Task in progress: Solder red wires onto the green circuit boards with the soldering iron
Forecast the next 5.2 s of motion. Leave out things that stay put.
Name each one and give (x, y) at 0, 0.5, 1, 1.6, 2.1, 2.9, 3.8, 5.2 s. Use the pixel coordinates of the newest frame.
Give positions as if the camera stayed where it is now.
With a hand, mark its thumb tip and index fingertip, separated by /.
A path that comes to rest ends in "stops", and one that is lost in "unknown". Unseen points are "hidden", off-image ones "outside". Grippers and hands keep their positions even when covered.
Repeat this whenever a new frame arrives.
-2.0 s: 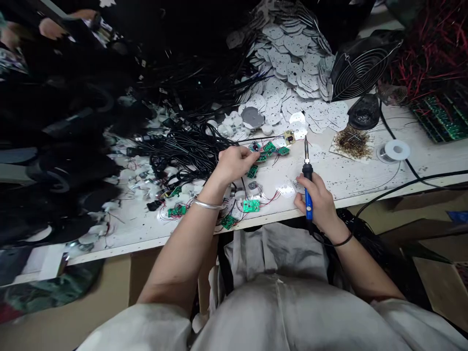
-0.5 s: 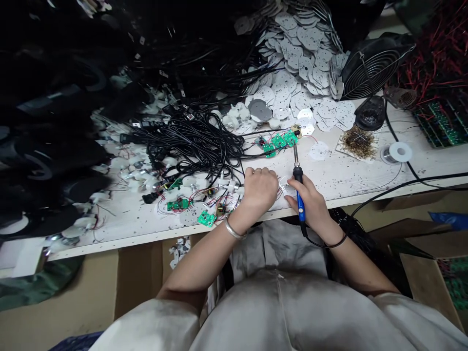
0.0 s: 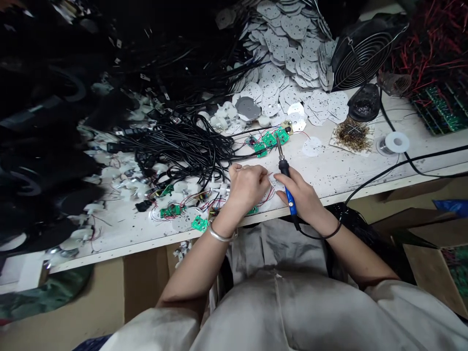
blue-handled soldering iron: (287, 180) (287, 179) (302, 189) (392, 179) (386, 169) (336, 194) (320, 197) (321, 197)
left hand: (263, 176)/(265, 178) (269, 179)/(269, 185) stops
right hand: (280, 189)/(273, 176) (278, 189)/(273, 174) (293, 197)/(290, 179) (388, 158)/(375, 157) (381, 147)/(368, 148) (334, 181)/(322, 184) (311, 186)/(301, 190) (318, 191)/(305, 188)

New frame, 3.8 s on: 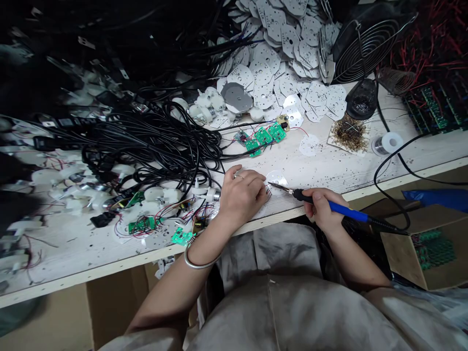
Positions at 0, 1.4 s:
right hand: (312, 191)/(301, 194) (321, 196)/(305, 192)

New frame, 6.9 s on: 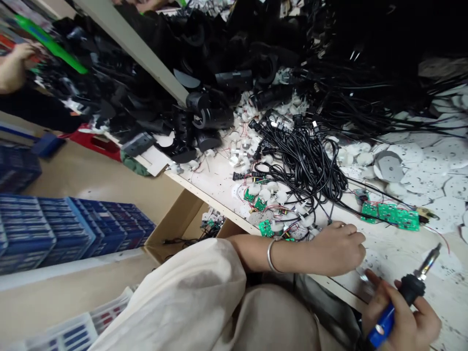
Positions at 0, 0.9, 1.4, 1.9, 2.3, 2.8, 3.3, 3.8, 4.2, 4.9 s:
blue-handled soldering iron: (399, 302) (399, 305) (397, 301) (395, 296) (393, 292) (411, 304) outside outside outside outside
white round LED disc: (371, 267) (371, 267) (371, 267) (371, 267) (381, 262) stops
left hand: (360, 253)/(351, 255) (203, 173)/(201, 177) (200, 168)/(202, 170) (274, 159)/(269, 156) (372, 255)/(366, 257) (365, 255)/(362, 259) (359, 253)/(358, 260) stops

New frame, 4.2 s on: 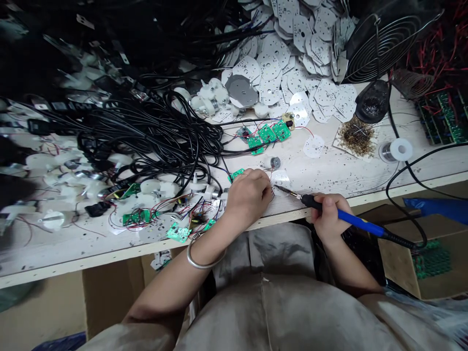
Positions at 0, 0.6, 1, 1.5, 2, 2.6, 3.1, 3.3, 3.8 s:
blue-handled soldering iron: (331, 209) (327, 210) (330, 201) (303, 194) (303, 194) (300, 195) (303, 200) (327, 209) (323, 211)
left hand: (267, 186)/(270, 192) (267, 186)/(270, 192) (267, 186)/(270, 191) (263, 174)/(270, 176) (281, 175)/(277, 173) (265, 174)/(263, 173) (269, 186)/(269, 190) stops
right hand: (324, 197)/(315, 201) (318, 199)/(312, 201) (319, 201)/(323, 190) (295, 197)/(298, 183) (291, 196)/(294, 182) (290, 196)/(291, 186) (293, 204)/(295, 192) (318, 202)/(314, 198) (316, 201)/(306, 200)

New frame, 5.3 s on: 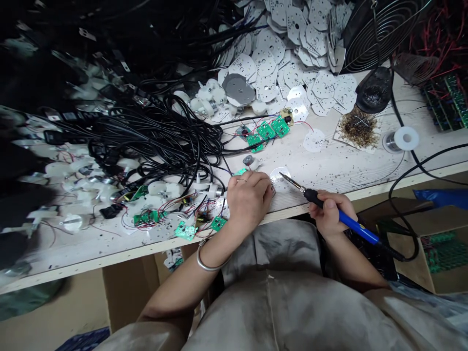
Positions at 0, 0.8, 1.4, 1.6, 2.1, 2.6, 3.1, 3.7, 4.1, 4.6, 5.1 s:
blue-handled soldering iron: (329, 208) (349, 194) (320, 165) (323, 161) (328, 163) (321, 170) (306, 171) (296, 177) (293, 167) (300, 171) (393, 169)
green circuit board with black cable: (266, 132) (266, 132) (266, 132) (266, 132) (266, 132) (271, 141) (256, 143) hidden hidden hidden hidden
small green circuit board: (281, 127) (281, 127) (281, 127) (281, 127) (281, 127) (281, 127) (266, 104) (276, 118) stops
left hand: (269, 183)/(270, 186) (250, 206)/(258, 200) (268, 161)/(261, 157) (264, 166)/(257, 163) (247, 152)/(246, 155) (256, 154)/(256, 154) (245, 129)/(246, 129) (266, 153)/(258, 155) (264, 172)/(265, 171) (274, 168)/(269, 171) (277, 167)/(273, 169)
right hand: (325, 201)/(318, 197) (335, 194)/(338, 185) (313, 166)/(306, 154) (318, 170)/(307, 159) (312, 170)/(315, 156) (310, 175)/(310, 162) (296, 177)/(291, 165) (291, 182)/(281, 170) (286, 173)/(279, 158) (295, 175)/(289, 162) (393, 151)/(380, 145)

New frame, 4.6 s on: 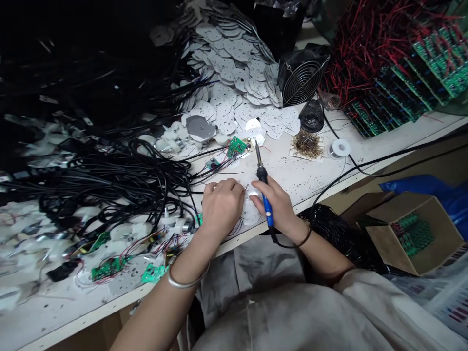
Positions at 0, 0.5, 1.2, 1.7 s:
blue-handled soldering iron: (265, 189) (336, 174) (335, 179) (293, 193)
right hand: (260, 193)/(254, 183) (331, 160)/(324, 156) (327, 165)/(319, 163) (286, 183)/(277, 187)

